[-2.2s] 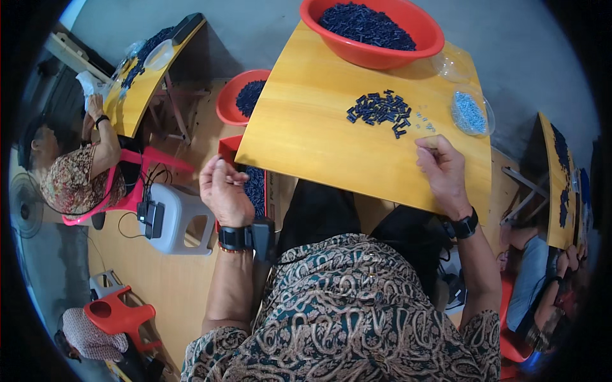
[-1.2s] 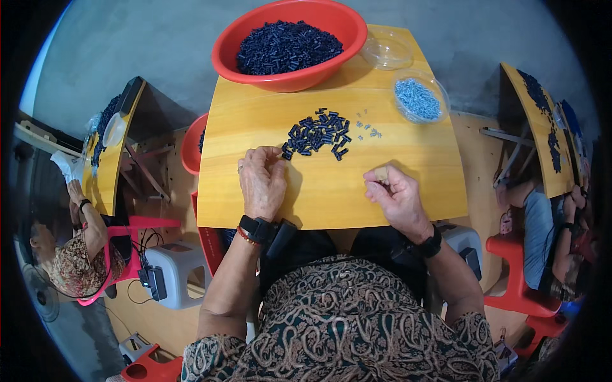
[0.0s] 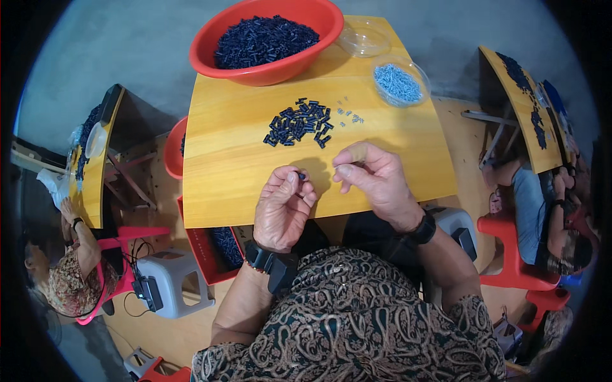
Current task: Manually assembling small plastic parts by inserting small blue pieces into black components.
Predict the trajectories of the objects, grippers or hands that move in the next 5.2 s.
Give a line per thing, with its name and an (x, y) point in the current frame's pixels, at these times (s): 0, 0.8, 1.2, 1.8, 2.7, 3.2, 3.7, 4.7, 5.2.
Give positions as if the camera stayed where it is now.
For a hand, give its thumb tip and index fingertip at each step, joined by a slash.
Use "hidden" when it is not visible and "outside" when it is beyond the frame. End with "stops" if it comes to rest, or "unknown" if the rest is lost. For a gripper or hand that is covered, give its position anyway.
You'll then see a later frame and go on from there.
left hand: (289, 176)/(294, 171) (298, 178)/(296, 170) (294, 175)/(292, 169) (306, 183)/(306, 177) (310, 186)/(311, 183) (312, 188)/(311, 183) (306, 185)/(308, 180) (297, 177)/(298, 175) unknown
right hand: (345, 165)/(338, 158) (315, 180)/(310, 175) (316, 176)/(311, 171) (317, 174)/(311, 168) (322, 180)/(317, 177) (322, 180)/(318, 178) (321, 178)/(316, 175) (323, 133)/(322, 133) (323, 133)/(323, 132)

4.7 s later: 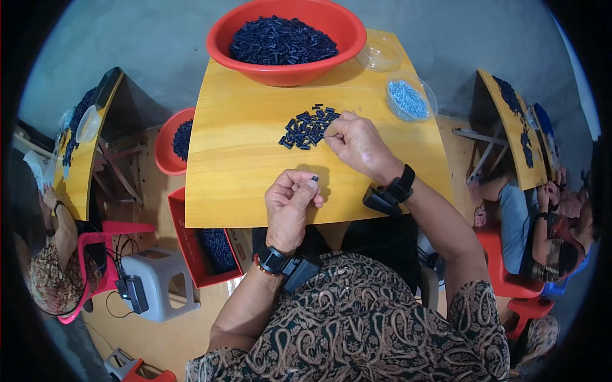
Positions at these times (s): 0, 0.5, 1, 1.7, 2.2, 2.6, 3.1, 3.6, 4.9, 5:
black plastic component: (315, 179) (315, 177) (315, 176) (318, 179) (318, 180) (318, 181) (317, 177) (317, 180) (275, 167) (269, 166)
black plastic component: hidden hidden (327, 170) (322, 175) (321, 175) (320, 179) (319, 173) (320, 179) (276, 165) (270, 164)
black plastic component: hidden (330, 99) (327, 76) stops
right hand: (335, 139)/(334, 139) (335, 139)/(335, 138) (334, 169)/(329, 169) (329, 173)/(326, 173) (326, 168)/(329, 174) (326, 173)/(331, 176) (328, 180)/(319, 165) (317, 193)/(318, 179) (343, 107)/(343, 95) (344, 99)/(344, 90)

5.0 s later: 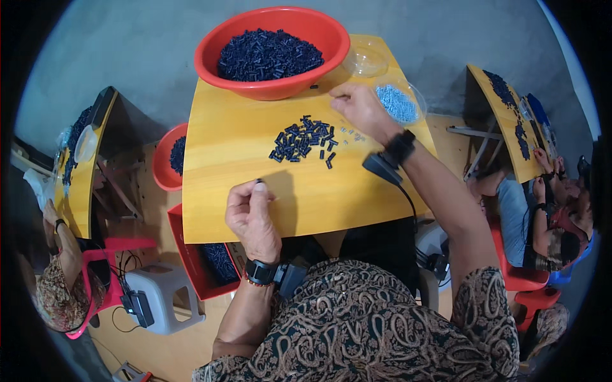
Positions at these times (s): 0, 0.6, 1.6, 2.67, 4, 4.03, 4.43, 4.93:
black plastic component: (259, 181) (249, 185) (228, 185) hidden hidden hidden hidden hidden
black plastic component: (260, 180) (250, 183) (229, 183) hidden hidden hidden hidden hidden
black plastic component: (314, 87) hidden (327, 169) (321, 164) stops
left hand: (260, 187)/(259, 187) (251, 189)/(246, 189) (231, 190)/(227, 189) (199, 256)/(198, 253) (294, 178)/(301, 163) (299, 177)/(306, 162) (309, 171)/(312, 164) (304, 174)/(302, 168)
right hand: (330, 110)/(329, 100) (310, 89)/(317, 81) (331, 174)/(337, 170) (348, 124)/(347, 122) (354, 130)/(356, 128) (356, 136)/(358, 135) (363, 177)/(364, 172) (352, 172)/(346, 167)

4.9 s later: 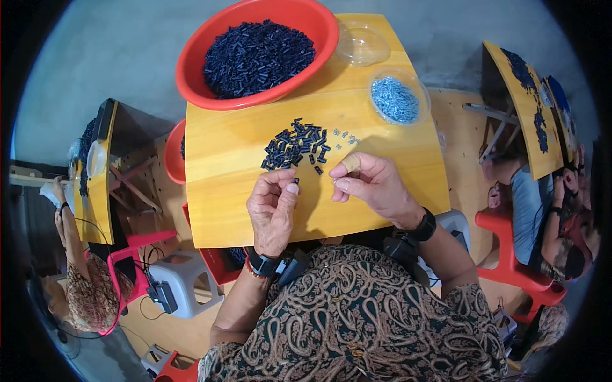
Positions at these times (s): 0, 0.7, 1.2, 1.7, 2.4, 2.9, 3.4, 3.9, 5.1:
black plastic component: (295, 181) (293, 194) (290, 191) (285, 191) (294, 197) (298, 200) (299, 200) (278, 193) (281, 193)
small light blue insert: hidden (300, 196) (301, 193) (298, 194) (294, 196) (288, 194) (283, 192) stops
left hand: (293, 184)/(291, 178) (282, 195)/(283, 192) (282, 192)/(282, 188) (286, 194)/(283, 186) (294, 199)/(290, 196) (296, 201)/(295, 199) (296, 198)/(295, 196) (280, 195)/(278, 188) (283, 196)/(280, 190)
right hand: (341, 182)/(334, 177) (307, 195)/(304, 190) (306, 195)/(303, 190) (306, 189)/(303, 186) (306, 195)/(301, 192) (306, 201)/(304, 200) (305, 203)/(301, 198) (306, 164)/(302, 161) (301, 177)/(296, 171)

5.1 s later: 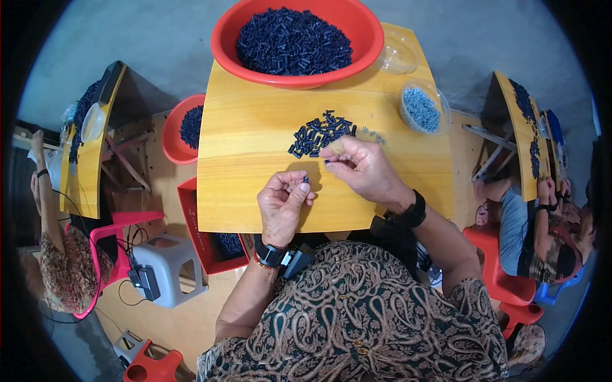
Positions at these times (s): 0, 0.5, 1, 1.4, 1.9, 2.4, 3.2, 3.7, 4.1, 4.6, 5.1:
black plastic component: (305, 180) (314, 184) (321, 184) (320, 184) (322, 182) (327, 182) (327, 187) (332, 189) (332, 192) (309, 179) hidden
black plastic component: (327, 161) (323, 174) (324, 180) (323, 181) (324, 178) (328, 179) (328, 185) (334, 188) (334, 192) (310, 177) hidden
left hand: (307, 183)/(304, 176) (313, 188)/(311, 182) (320, 189)/(318, 184) (322, 188)/(318, 183) (324, 183)/(321, 182) (323, 187)/(324, 184) (319, 190)/(326, 189) (327, 193)/(330, 196) (326, 191)/(329, 196) (304, 187)/(307, 187) (174, 230)/(177, 230)
right hand: (330, 165)/(326, 158) (330, 176)/(325, 169) (331, 178)/(328, 172) (329, 176)/(327, 175) (331, 174)/(330, 175) (338, 184)/(331, 172) (330, 202)/(325, 181) (331, 204)/(334, 194) (331, 206)/(339, 198) (341, 175)/(346, 167) (374, 114)/(377, 115)

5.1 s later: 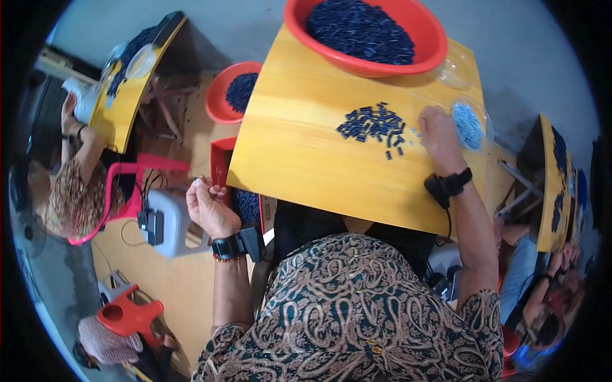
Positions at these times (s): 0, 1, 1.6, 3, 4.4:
left hand: (199, 181)/(202, 181) (316, 150)/(322, 134) (318, 137)/(322, 127) (362, 177)/(358, 169) (361, 180)/(357, 175)
right hand: (422, 120)/(425, 121) (395, 194)/(396, 192) (388, 198)/(391, 195) (379, 172)/(379, 165) (372, 186)/(372, 179)

